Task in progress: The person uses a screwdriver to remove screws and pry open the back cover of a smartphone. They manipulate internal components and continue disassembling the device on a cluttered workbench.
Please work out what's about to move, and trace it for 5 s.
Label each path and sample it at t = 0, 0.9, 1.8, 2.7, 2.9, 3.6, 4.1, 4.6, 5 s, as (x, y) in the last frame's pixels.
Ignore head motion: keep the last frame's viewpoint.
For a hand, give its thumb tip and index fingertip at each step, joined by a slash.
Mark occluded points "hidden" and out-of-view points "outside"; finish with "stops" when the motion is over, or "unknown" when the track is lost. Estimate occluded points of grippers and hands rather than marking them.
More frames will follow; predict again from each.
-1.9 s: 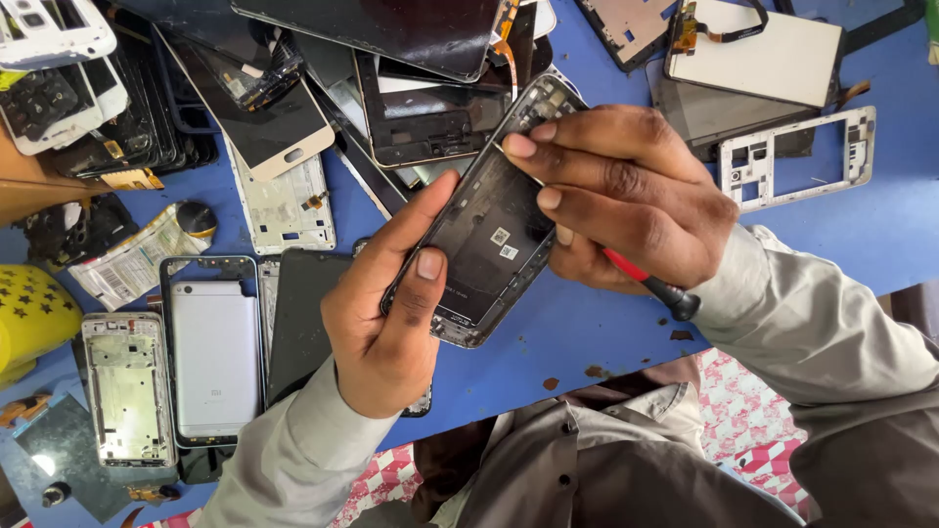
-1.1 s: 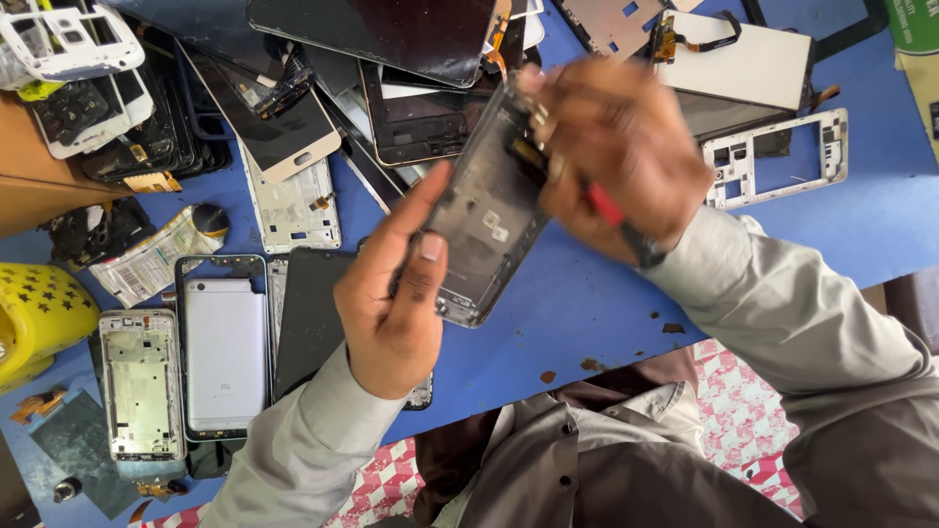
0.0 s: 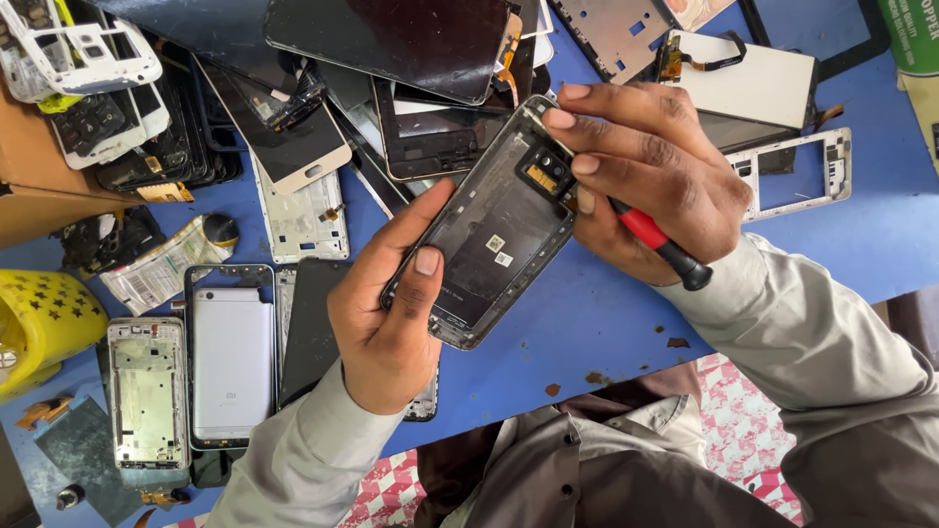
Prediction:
red and black screwdriver: (618, 207) (632, 210) (628, 188) (610, 204) (621, 199) stops
right hand: (584, 164)/(596, 162) (593, 153)/(608, 156) (589, 153)/(590, 147) (563, 170)/(557, 152) (579, 157)/(568, 137) (585, 160)/(568, 139) (575, 156)/(563, 145) (581, 149)/(566, 135) (583, 152)/(565, 140)

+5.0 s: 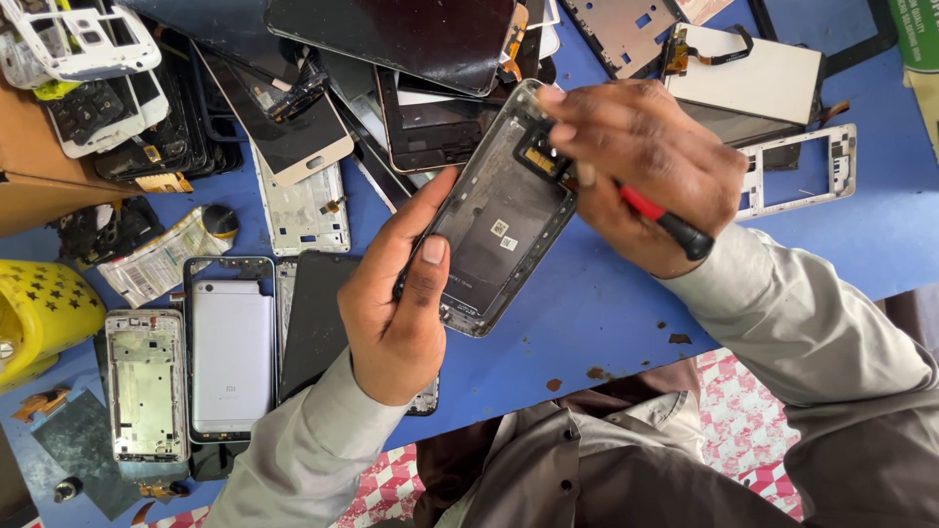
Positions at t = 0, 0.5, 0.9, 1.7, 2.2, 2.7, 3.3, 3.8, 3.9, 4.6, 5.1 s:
red and black screwdriver: (619, 185) (614, 186) (608, 189) (586, 209) (590, 203) (631, 203) (630, 212) (588, 257) (590, 255) (622, 211) (609, 233)
right hand: (587, 142)/(570, 128) (587, 142)/(569, 120) (570, 148)/(561, 139) (536, 169)/(524, 161) (545, 165)/(531, 156) (586, 169)/(579, 161) (589, 166)/(573, 157) (560, 217)/(541, 208) (564, 213)/(541, 205) (591, 163)/(574, 151) (569, 190)/(554, 171)

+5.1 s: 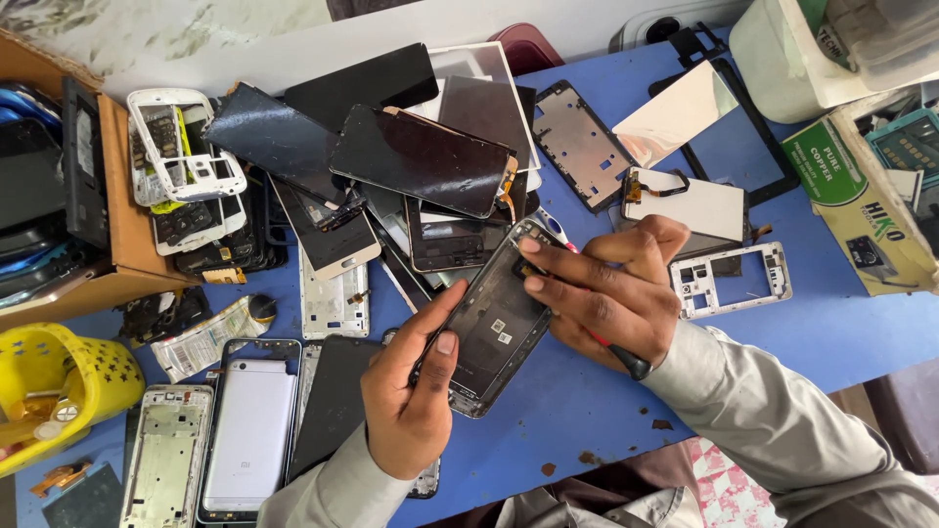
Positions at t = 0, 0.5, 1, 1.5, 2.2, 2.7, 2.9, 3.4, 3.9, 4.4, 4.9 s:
dark smartphone back cover: (494, 317) (491, 314) (488, 314) (487, 310) (482, 310) (477, 315) (473, 305) (472, 310) (474, 306) (481, 311) (485, 318)
red and black screwdriver: (581, 323) (579, 314) (566, 329) (575, 308) (568, 301) (573, 308) (577, 308) (558, 326) (542, 354) (537, 357) (546, 360)
left hand: (450, 337)/(456, 290) (451, 337)/(452, 290) (448, 341)/(451, 292) (450, 343)/(452, 292) (444, 340)/(445, 290) (434, 336)/(438, 295) (425, 333)/(424, 291) (433, 334)/(430, 293) (439, 332)/(441, 292) (441, 334)/(447, 289) (444, 343)/(452, 297)
right hand: (549, 290)/(536, 276) (548, 280)/(536, 263) (538, 295)/(522, 285) (552, 274)/(530, 266) (544, 266)/(532, 260) (558, 264)/(540, 268) (564, 268)/(543, 269) (525, 308)/(524, 290) (499, 373)/(492, 327) (501, 339)/(503, 328) (504, 340)/(514, 329)

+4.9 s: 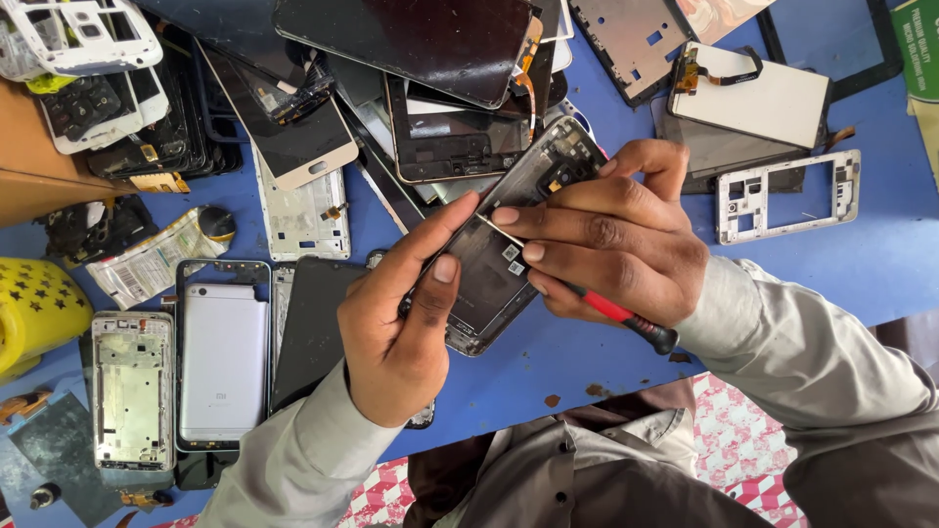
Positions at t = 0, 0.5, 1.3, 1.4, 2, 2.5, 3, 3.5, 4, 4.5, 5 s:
dark smartphone back cover: (503, 235) (510, 231) (503, 228) (506, 228) (499, 229) (502, 231) (500, 225) (503, 228) (504, 222) (523, 219) (532, 218)
red and black screwdriver: (578, 289) (580, 285) (612, 219) (597, 256) (605, 228) (581, 271) (578, 268) (574, 274) (581, 256) (565, 310) (552, 324)
left hand: (451, 263)/(462, 206) (454, 262)/(464, 207) (450, 258)/(451, 203) (454, 257)/(458, 198) (448, 257)/(451, 203) (453, 250)/(461, 198) (450, 252)/(456, 201) (452, 253)/(461, 199) (453, 249)/(459, 194) (479, 274)/(470, 192) (479, 275)/(476, 196)
right hand: (524, 261)/(542, 251) (540, 241)/(548, 247) (577, 183)/(587, 177) (555, 205)/(557, 213) (578, 191)/(573, 183) (541, 227)/(549, 230) (533, 229)/(547, 231) (541, 230)/(544, 234) (532, 210)/(543, 207) (522, 261)/(536, 280) (499, 290)/(510, 284)

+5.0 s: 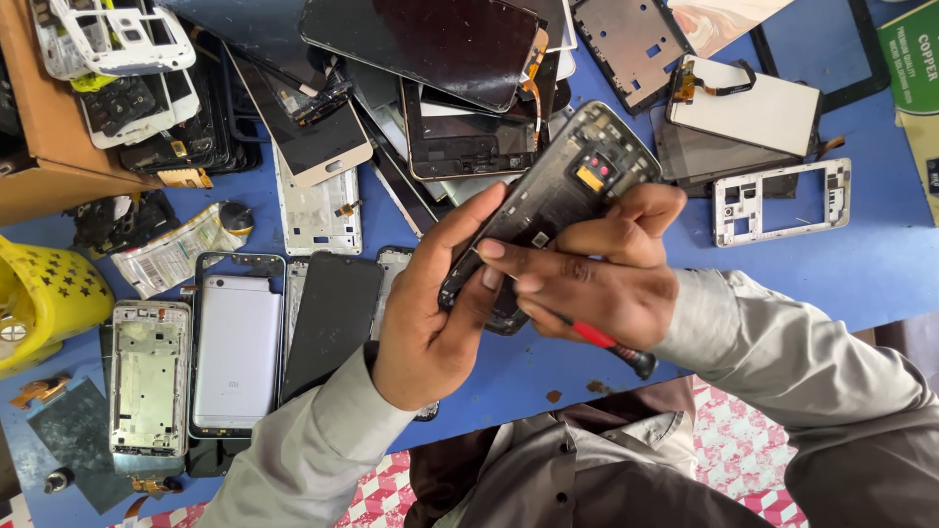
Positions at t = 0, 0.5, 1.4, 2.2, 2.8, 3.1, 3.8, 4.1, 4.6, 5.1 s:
red and black screwdriver: (563, 318) (565, 327) (567, 315) (555, 329) (585, 287) (565, 313) (562, 319) (567, 318) (566, 318) (565, 330)
left hand: (495, 271)/(493, 196) (493, 273)/(500, 201) (490, 262)/(493, 195) (490, 272)/(493, 208) (507, 285)/(485, 210) (497, 275)/(493, 203) (492, 272)/(494, 204) (493, 274)/(496, 211) (491, 276)/(498, 212) (489, 286)/(501, 215)
right hand: (512, 287)/(524, 278) (519, 290)/(538, 299) (528, 273)/(540, 281) (510, 320)/(524, 307) (535, 242)/(546, 249) (515, 270)/(527, 274) (505, 315)/(516, 283) (514, 317)/(513, 284) (508, 329)/(516, 297) (510, 327)/(505, 307)

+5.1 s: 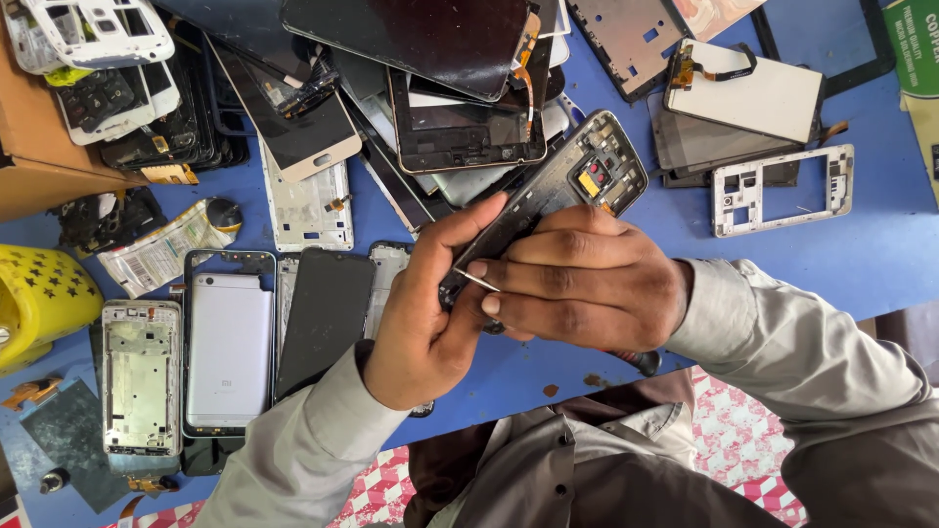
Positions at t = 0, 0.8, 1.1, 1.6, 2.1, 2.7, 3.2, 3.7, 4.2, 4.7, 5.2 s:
left hand: (480, 276)/(490, 202) (476, 285)/(495, 206) (482, 287)/(496, 207) (489, 275)/(486, 211) (490, 271)/(488, 202) (493, 268)/(489, 204) (495, 272)/(493, 194) (498, 268)/(492, 192) (482, 277)/(493, 200) (477, 293)/(494, 199) (487, 272)/(482, 195)
right hand: (501, 318)/(495, 299) (509, 317)/(497, 308) (518, 322)/(494, 306) (510, 329)/(504, 283) (507, 323)/(498, 278) (513, 296)/(503, 276) (512, 295)/(506, 277) (502, 299)/(498, 280) (502, 311)/(489, 294) (498, 314)/(488, 304) (504, 307)/(501, 282)

